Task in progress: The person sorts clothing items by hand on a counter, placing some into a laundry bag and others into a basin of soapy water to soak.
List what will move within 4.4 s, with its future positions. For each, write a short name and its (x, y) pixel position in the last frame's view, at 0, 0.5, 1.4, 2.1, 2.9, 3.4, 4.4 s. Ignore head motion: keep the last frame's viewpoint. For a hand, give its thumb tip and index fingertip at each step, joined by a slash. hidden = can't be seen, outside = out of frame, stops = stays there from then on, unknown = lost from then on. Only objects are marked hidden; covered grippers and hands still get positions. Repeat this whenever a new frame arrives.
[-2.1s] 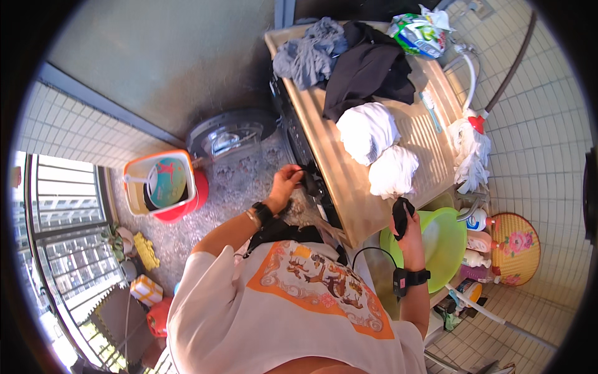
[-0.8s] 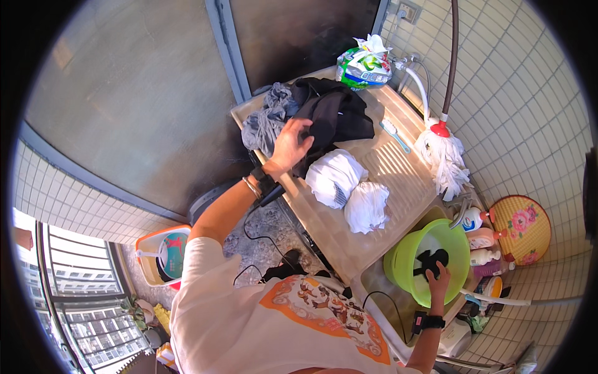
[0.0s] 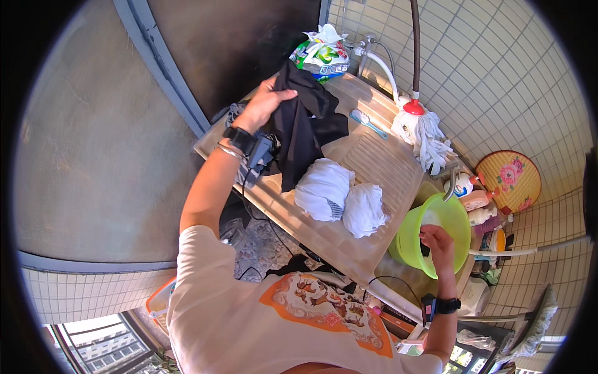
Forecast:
black trousers with elastic waistband: (303, 120) (253, 95) (244, 126) (269, 170) (294, 194) (300, 183) (250, 272)
left hand: (296, 94)/(298, 83) (203, 66)/(221, 60) (137, 120)/(153, 107) (237, 217)/(220, 151) (267, 237)/(273, 216) (239, 229)/(248, 217) (229, 283)/(232, 269)
right hand: (429, 237)/(425, 230) (360, 207)/(359, 184) (350, 103)/(334, 107) (251, 182)/(245, 158) (285, 196)/(277, 165) (344, 128)/(332, 118) (330, 294)/(321, 278)

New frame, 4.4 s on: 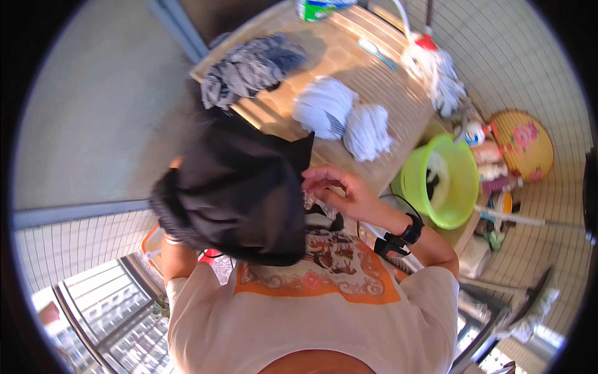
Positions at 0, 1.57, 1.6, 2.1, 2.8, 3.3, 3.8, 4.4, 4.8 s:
black trousers with elastic waistband: (238, 194) (188, 198) (185, 199) (166, 217) (169, 199) (166, 181) (183, 205) (174, 187) (190, 190)
left hand: (205, 194)/(211, 179) (167, 195)/(168, 187) (164, 194)/(165, 185) (168, 215)/(169, 183) (158, 218)/(166, 208) (160, 198)/(147, 181) (173, 230)/(176, 208) (172, 206)/(170, 187) (178, 209)/(182, 186)
right hand: (316, 199)/(306, 177) (202, 188)/(196, 171) (200, 189)/(194, 173) (153, 199)/(156, 191) (175, 201)/(176, 191) (179, 184)/(172, 171) (188, 195)/(185, 182) (185, 192)/(182, 181) (196, 187)/(192, 172)

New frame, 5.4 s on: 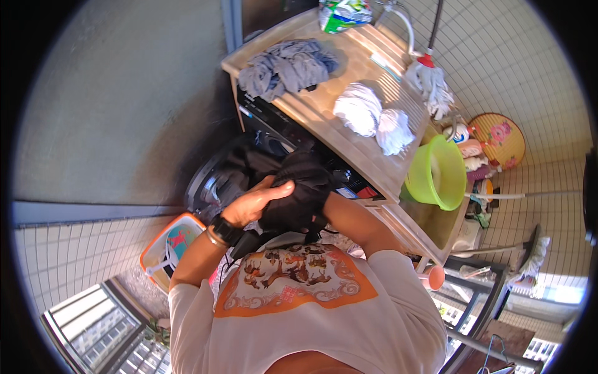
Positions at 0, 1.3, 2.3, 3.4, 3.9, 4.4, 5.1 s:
black trousers with elastic waistband: (290, 187) (220, 182) (230, 177) (288, 170) (393, 179) (498, 173) (433, 177)
left hand: (293, 186)/(305, 181) (178, 156)/(206, 151) (139, 173)/(159, 172) (278, 205)/(279, 188) (375, 217)/(385, 190) (286, 178)/(288, 170) (222, 191)/(224, 186)
right hand: (269, 184)/(261, 163) (303, 215)/(300, 183) (302, 180)/(298, 164) (329, 211)/(332, 184) (430, 196)/(425, 183) (519, 197)/(523, 192) (447, 187)/(458, 183)

